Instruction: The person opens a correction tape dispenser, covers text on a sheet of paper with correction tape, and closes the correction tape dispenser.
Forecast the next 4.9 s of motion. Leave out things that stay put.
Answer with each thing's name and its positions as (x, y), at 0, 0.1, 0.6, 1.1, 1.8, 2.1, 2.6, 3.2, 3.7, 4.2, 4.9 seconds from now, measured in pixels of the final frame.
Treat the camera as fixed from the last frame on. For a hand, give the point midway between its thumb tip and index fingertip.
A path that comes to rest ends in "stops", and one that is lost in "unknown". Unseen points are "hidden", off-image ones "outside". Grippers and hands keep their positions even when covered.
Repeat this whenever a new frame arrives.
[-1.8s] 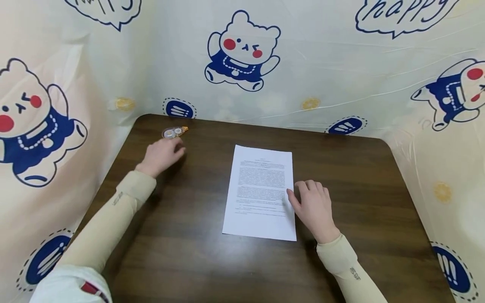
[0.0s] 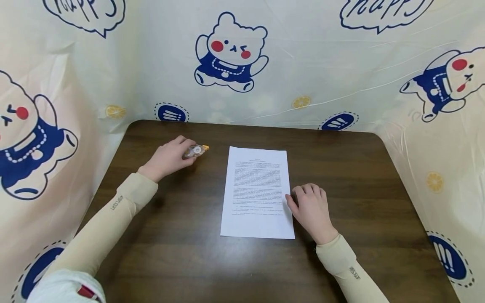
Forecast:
yellow correction tape dispenser: (196, 151) (202, 154) (225, 172) (236, 179) (248, 189) (255, 190) (245, 184) (247, 181) (248, 179) (248, 176) (256, 183)
left hand: (187, 152) (193, 155) (217, 174) (229, 183) (242, 192) (246, 193) (240, 189) (241, 185) (238, 181) (237, 176) (244, 185)
right hand: (285, 196) (285, 196) (282, 195) (282, 196) (275, 195) (266, 194) (268, 191) (270, 192) (272, 191) (276, 190) (267, 190)

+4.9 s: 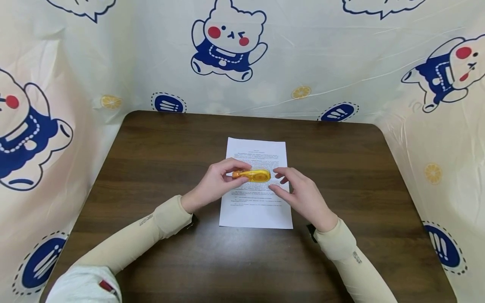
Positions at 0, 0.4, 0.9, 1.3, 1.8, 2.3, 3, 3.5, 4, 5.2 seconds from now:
yellow correction tape dispenser: (254, 175) (258, 180) (261, 181) (266, 181) (269, 181) (268, 181) (267, 181) (269, 181) (270, 178) (276, 174)
left hand: (243, 177) (247, 183) (247, 182) (243, 182) (243, 183) (243, 178) (248, 179) (247, 176) (243, 174) (232, 190)

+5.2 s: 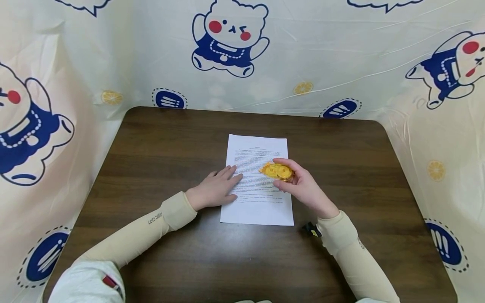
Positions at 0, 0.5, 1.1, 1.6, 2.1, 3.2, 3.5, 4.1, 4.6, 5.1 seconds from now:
yellow correction tape dispenser: (277, 171) (276, 167) (277, 163) (277, 161) (268, 150) (245, 156) stops
printed sheet of paper: (258, 178) (257, 182) (257, 183) (258, 187) (258, 190) stops
right hand: (267, 172) (266, 170) (268, 170) (269, 168) (260, 150) (236, 159) stops

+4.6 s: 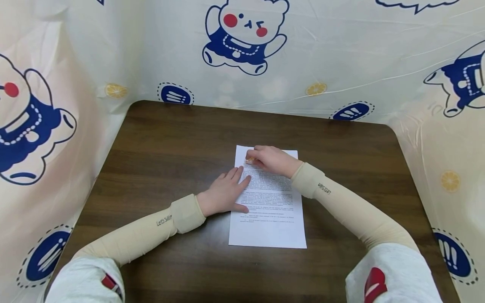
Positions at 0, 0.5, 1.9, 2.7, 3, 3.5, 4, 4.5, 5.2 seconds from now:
yellow correction tape dispenser: (252, 158) (252, 159) (261, 160) (263, 159) (264, 160) (265, 159) (268, 160) stops
right hand: (243, 163) (243, 162) (254, 163) (256, 163) (257, 164) (257, 164) (261, 163) (263, 164) (265, 163)

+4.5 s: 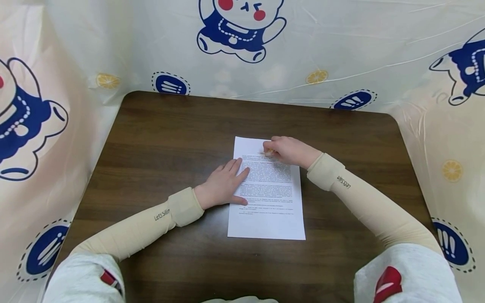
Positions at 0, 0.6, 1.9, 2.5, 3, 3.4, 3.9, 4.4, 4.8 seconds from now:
yellow correction tape dispenser: (268, 152) (270, 152) (274, 152) (276, 153) (280, 153) (284, 153) (288, 154) (292, 150) (295, 150)
right hand: (261, 156) (264, 156) (266, 157) (267, 158) (271, 158) (275, 158) (279, 158) (284, 154) (286, 153)

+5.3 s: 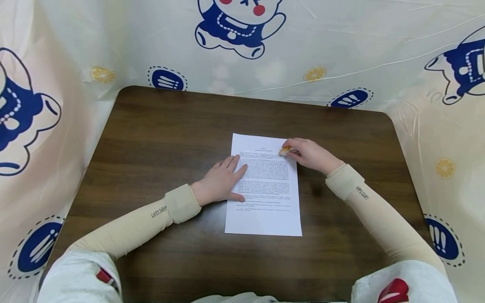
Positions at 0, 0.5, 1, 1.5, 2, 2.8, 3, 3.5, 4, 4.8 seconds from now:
yellow correction tape dispenser: (286, 150) (286, 151) (287, 150) (289, 151) (290, 151) (293, 151) (296, 151) (296, 152) (299, 153) (278, 159)
printed sheet of paper: (264, 183) (264, 183) (264, 183) (264, 183) (264, 183) (264, 183) (264, 183) (264, 183) (265, 184) (270, 191)
right hand: (278, 154) (278, 154) (279, 154) (281, 154) (283, 153) (286, 154) (288, 154) (289, 155) (289, 156) (268, 163)

